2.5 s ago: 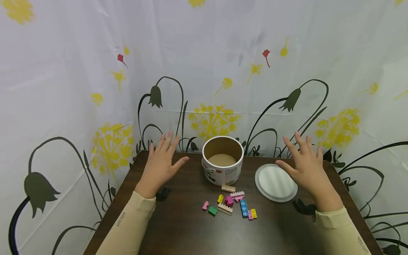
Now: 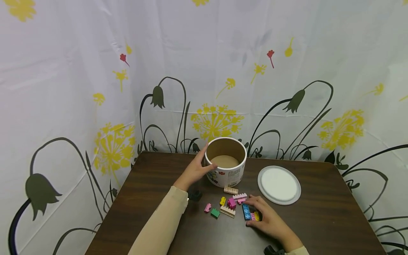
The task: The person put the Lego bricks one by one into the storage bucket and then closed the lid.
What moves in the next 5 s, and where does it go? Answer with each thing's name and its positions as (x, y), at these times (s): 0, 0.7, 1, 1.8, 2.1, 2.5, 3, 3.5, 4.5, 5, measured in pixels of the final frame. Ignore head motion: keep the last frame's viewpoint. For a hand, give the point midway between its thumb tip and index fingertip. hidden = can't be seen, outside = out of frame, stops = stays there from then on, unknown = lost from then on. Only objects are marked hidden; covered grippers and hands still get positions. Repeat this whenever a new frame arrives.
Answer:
blue Lego brick: (247, 212) (247, 211) (247, 210) (251, 205) (257, 190) (256, 162) (235, 143) (226, 150) (228, 164) (228, 164)
right hand: (235, 210) (237, 209) (237, 208) (242, 204) (248, 191) (246, 162) (225, 145) (217, 151) (217, 151) (220, 152)

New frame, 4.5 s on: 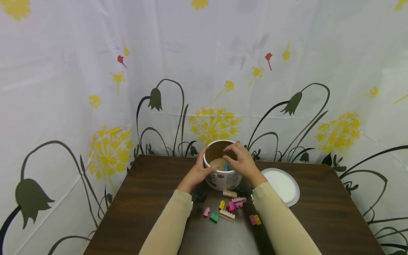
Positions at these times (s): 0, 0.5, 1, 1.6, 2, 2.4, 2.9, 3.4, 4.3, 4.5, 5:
small yellow Lego brick: (258, 220) (258, 220) (258, 220) (258, 220) (258, 220) (258, 220) (258, 220) (258, 219) (260, 215) (260, 215) (262, 205)
right hand: (216, 154) (219, 155) (224, 163) (232, 174) (241, 187) (247, 204) (248, 217) (247, 215) (248, 214) (248, 213) (251, 203)

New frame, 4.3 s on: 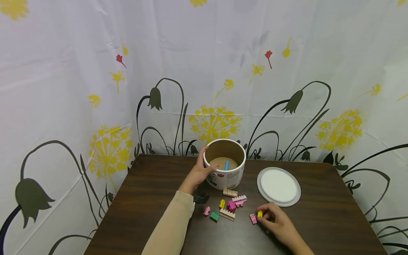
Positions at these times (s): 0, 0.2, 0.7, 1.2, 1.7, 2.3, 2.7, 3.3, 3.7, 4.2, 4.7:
small yellow Lego brick: (260, 214) (260, 214) (262, 205) (251, 169) (229, 144) hidden hidden hidden hidden hidden hidden
right hand: (248, 213) (249, 213) (251, 203) (241, 169) (219, 145) (210, 152) (207, 157) (207, 154) (207, 152) (209, 155) (225, 146)

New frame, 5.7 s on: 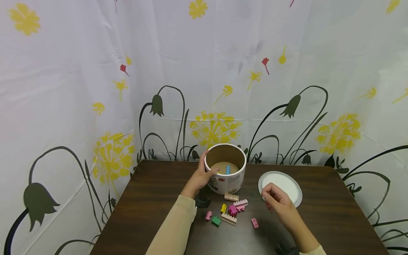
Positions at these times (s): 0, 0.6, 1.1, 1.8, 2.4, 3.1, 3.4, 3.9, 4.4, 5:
small pink Lego brick: (255, 223) (255, 223) (255, 223) (255, 224) (254, 225) (253, 218) (251, 208) (242, 182) (233, 151) (228, 155)
right hand: (254, 194) (247, 219) (244, 223) (244, 222) (244, 222) (244, 215) (242, 207) (233, 180) (224, 152) (219, 155)

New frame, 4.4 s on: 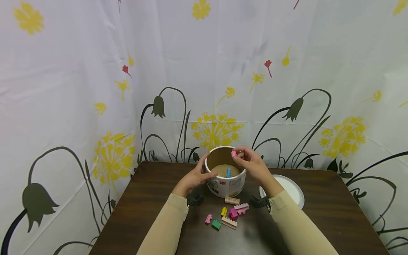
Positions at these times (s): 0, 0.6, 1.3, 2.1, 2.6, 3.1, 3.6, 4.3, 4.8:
right hand: (225, 154) (220, 157) (220, 156) (220, 157) (222, 157) (228, 163) (240, 181) (238, 198) (236, 202)

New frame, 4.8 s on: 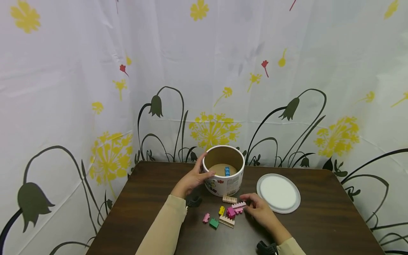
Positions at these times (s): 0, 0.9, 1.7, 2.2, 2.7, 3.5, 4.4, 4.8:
long pale pink Lego brick: (238, 205) (238, 203) (238, 203) (240, 199) (238, 182) (227, 154) (219, 161) (220, 158)
right hand: (233, 201) (232, 202) (234, 202) (236, 197) (236, 182) (224, 153) (214, 157) (215, 156)

